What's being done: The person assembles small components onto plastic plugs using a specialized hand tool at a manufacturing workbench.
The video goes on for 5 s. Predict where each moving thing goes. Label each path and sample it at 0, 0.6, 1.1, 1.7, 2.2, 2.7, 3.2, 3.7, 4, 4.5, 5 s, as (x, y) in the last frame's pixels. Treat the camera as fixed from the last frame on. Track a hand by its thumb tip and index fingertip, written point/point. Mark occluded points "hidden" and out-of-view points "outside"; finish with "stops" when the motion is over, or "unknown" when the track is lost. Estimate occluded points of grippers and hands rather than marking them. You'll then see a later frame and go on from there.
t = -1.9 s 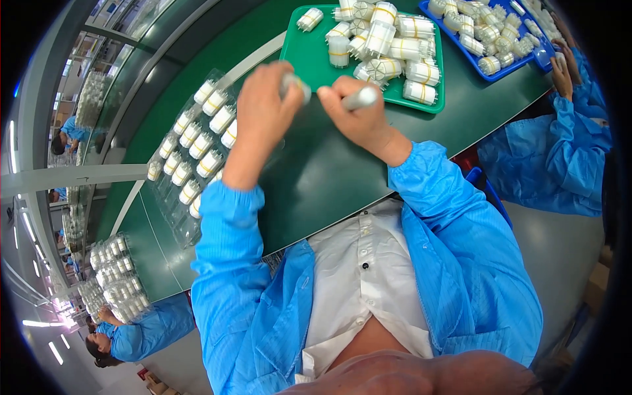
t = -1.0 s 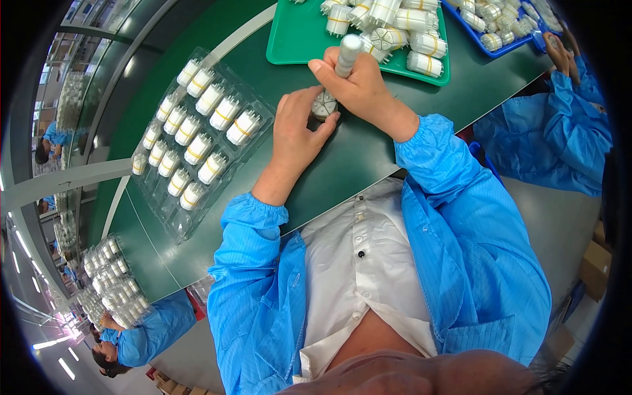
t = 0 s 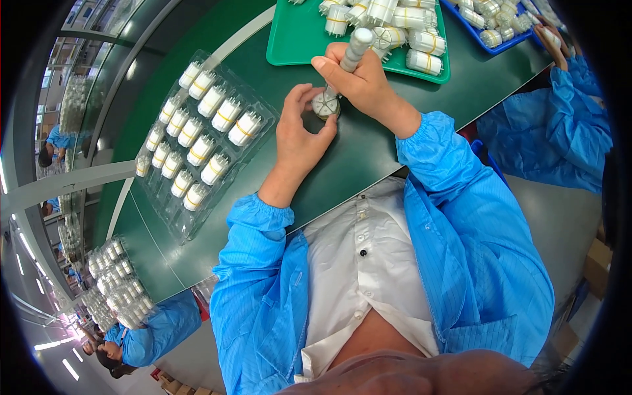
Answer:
grey pen-shaped hand tool: (353, 56) (356, 50) (327, 72) (332, 70) (352, 55) (379, 47) (343, 90) (311, 125) (311, 113) (368, 58) (352, 61)
white plug with yellow band: (325, 105) (319, 107) (324, 110) (325, 109) (325, 107) (234, 127) (148, 168) (148, 176) (148, 182) stops
white plug with yellow band: outside outside outside outside outside outside outside outside outside (320, 111) (324, 109)
left hand: (333, 115)/(309, 84) (332, 118)/(304, 84) (332, 119)/(309, 83) (332, 117)/(308, 84) (332, 118)/(311, 83) (254, 126)/(227, 105) (148, 159)/(137, 155) (157, 77)/(154, 68) (296, 0)/outside (331, 115)/(317, 92) (339, 118)/(322, 90)
right hand: (316, 62)/(337, 78) (315, 62)/(338, 79) (300, 82)/(328, 86) (302, 81)/(327, 86) (315, 65)/(338, 78) (340, 42)/(352, 60) (308, 86)/(330, 89) (296, 110)/(317, 107) (295, 112)/(322, 106) (325, 59)/(347, 76) (316, 66)/(338, 85)

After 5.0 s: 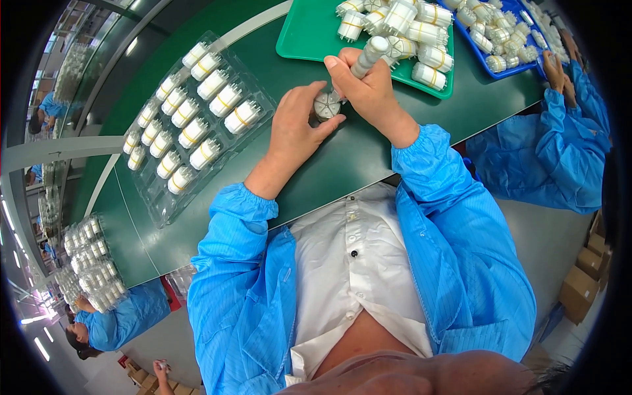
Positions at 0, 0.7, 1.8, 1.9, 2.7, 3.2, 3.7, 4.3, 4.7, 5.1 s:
grey pen-shaped hand tool: (363, 63) (374, 57) (372, 60) (368, 60) (354, 66) (359, 63) (378, 69) (346, 112) (371, 101) (365, 68)
white plug with yellow band: (327, 106) (326, 104) (328, 105) (330, 106) (330, 106) (332, 107) (160, 140) (144, 170) stops
white plug with yellow band: (352, 26) (352, 26) (352, 26) (352, 26) (352, 26) (352, 26) (352, 26) (352, 26) (312, 50) (319, 106)
left hand: (339, 118)/(327, 88) (334, 116)/(312, 84) (337, 119)/(316, 86) (337, 119)/(317, 85) (339, 119)/(318, 83) (337, 121)/(317, 83) (172, 145)/(151, 130) (299, 37)/(287, 20) (321, 59)/(307, 38) (329, 117)/(319, 93)
right hand: (328, 62)/(346, 84) (340, 50)/(353, 76) (329, 59)/(346, 81) (334, 56)/(349, 79) (320, 67)/(341, 83) (323, 66)/(345, 83) (339, 56)/(352, 76) (310, 93)/(337, 98) (331, 76)/(349, 88) (329, 63)/(346, 86)

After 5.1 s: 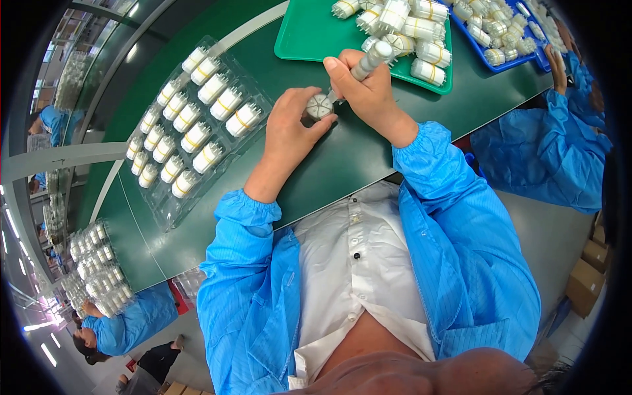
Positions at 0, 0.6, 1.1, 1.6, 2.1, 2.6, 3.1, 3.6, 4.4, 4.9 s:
grey pen-shaped hand tool: (363, 67) (352, 76) (360, 65) (365, 66) (343, 82) (342, 85) (349, 69) (367, 77) (370, 111) (360, 69)
white plug with yellow band: (319, 107) (323, 105) (322, 106) (322, 105) (321, 107) (321, 110) (320, 108) (153, 187) (156, 192) (156, 192)
white plug with yellow band: (369, 19) (369, 19) (369, 19) (369, 19) (369, 19) (369, 19) (369, 19) (369, 19) (339, 33) (316, 112)
left hand: (330, 117)/(319, 93) (337, 117)/(319, 94) (331, 117)/(321, 90) (332, 117)/(314, 89) (330, 118)/(312, 87) (331, 117)/(309, 85) (333, 122)/(319, 92) (157, 183)/(145, 174) (343, 44)/(326, 23) (328, 122)/(314, 98)
right hand: (328, 64)/(345, 86) (315, 76)/(333, 88) (327, 60)/(346, 82) (323, 65)/(344, 86) (316, 73)/(341, 91) (312, 77)/(338, 93) (316, 71)/(335, 87) (327, 68)/(344, 85) (326, 85)/(348, 94) (323, 67)/(341, 89)

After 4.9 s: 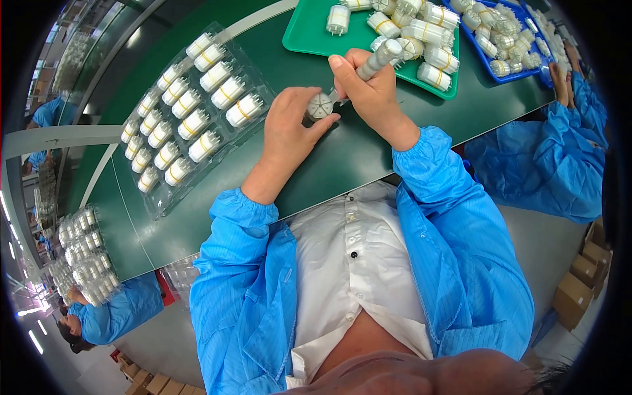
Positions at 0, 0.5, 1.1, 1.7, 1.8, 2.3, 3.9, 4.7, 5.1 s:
grey pen-shaped hand tool: (369, 66) (348, 79) (377, 56) (370, 63) (371, 61) (374, 60) (359, 62) (367, 77) (365, 96)
white plug with yellow band: (320, 107) (321, 103) (323, 105) (326, 104) (329, 104) (326, 105) (332, 107) (161, 191) (157, 197)
clear plastic blister tray: (180, 271) (180, 271) (180, 271) (180, 271) (180, 271) (180, 271) (180, 271) (180, 271) (196, 299)
left hand: (331, 118)/(318, 92) (335, 115)/(319, 90) (332, 115)/(315, 84) (334, 116)/(319, 85) (338, 118)/(319, 85) (334, 119)/(313, 83) (335, 123)/(315, 78) (168, 193)/(153, 182) (195, 260)/(186, 262)
right hand: (332, 61)/(348, 85) (314, 71)/(336, 87) (335, 49)/(350, 75) (329, 61)/(347, 83) (334, 57)/(349, 80) (334, 58)/(351, 79) (324, 67)/(343, 84) (328, 67)/(345, 84) (324, 87)/(347, 96)

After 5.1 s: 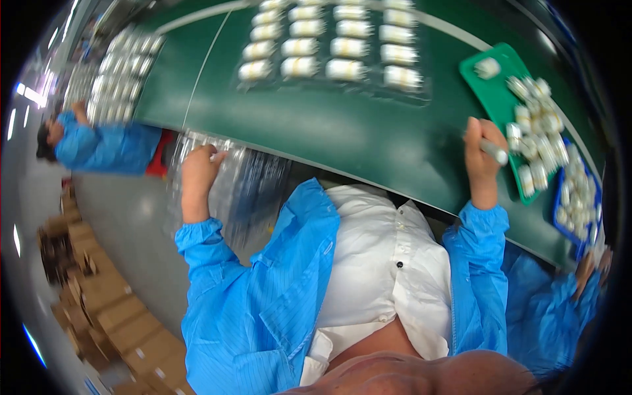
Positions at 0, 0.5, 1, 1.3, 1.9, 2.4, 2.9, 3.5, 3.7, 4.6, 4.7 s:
grey pen-shaped hand tool: (489, 149) (488, 139) (469, 144) (467, 157) (490, 164) (508, 149) (500, 137) (500, 137) (491, 144) (493, 134) (484, 131)
white plug with yellow band: (487, 68) (487, 68) (487, 68) (487, 68) (490, 78) (455, 134) (458, 136) (458, 135) (460, 138) (455, 133) (451, 132)
clear plastic blister tray: (209, 183) (201, 196) (320, 38) (347, 31) (339, 38) stops
left hand: (227, 151)/(216, 147) (200, 180)/(197, 179) (369, 82)/(377, 67) (384, 77)/(390, 65) (484, 83)/(487, 70) (455, 152)/(465, 125) (459, 156)/(468, 127) (452, 145)/(465, 124) (459, 152)/(465, 125) (452, 143)/(463, 119) (452, 144)/(463, 118)
right hand: (470, 118)/(476, 138) (466, 113)/(466, 132) (451, 117)/(462, 136) (454, 128)/(465, 146) (481, 129)/(487, 148) (491, 123)/(486, 141) (483, 114)/(481, 135) (485, 112)/(486, 135) (480, 114)/(483, 137) (477, 110)/(480, 132) (475, 111)/(479, 131)

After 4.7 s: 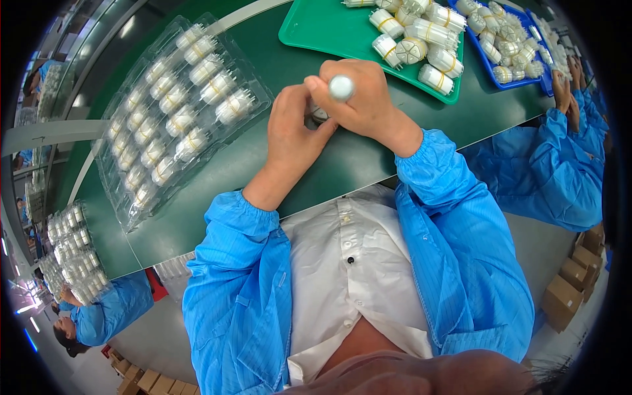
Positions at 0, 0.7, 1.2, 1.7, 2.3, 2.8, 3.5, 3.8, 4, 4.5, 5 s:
grey pen-shaped hand tool: (340, 89) (345, 92) (356, 73) (366, 60) (396, 116) (366, 141) (406, 80) (374, 65) (361, 87) (376, 63) (385, 59)
white plug with yellow band: (318, 113) (320, 111) (328, 108) (328, 104) (205, 96) (208, 109) stops
white plug with yellow band: (412, 50) (412, 50) (412, 50) (412, 50) (412, 50) (412, 50) (333, 109) (335, 110) (332, 112) (334, 105) (335, 105)
left hand: (331, 119)/(318, 89) (330, 120)/(312, 85) (333, 122)/(316, 85) (334, 120)/(317, 84) (219, 122)/(208, 95) (353, 63)/(344, 33) (344, 124)/(337, 94) (347, 128)/(337, 95) (346, 124)/(329, 90) (343, 119)/(328, 88) (343, 121)/(323, 80)
right hand: (311, 81)/(336, 93) (310, 83)/(337, 93) (318, 71)/(340, 89) (323, 63)/(344, 82) (361, 100)/(380, 114) (347, 120)/(370, 129) (364, 70)/(376, 91) (337, 67)/(354, 89) (329, 77)/(347, 91) (336, 61)/(355, 85) (346, 56)/(361, 81)

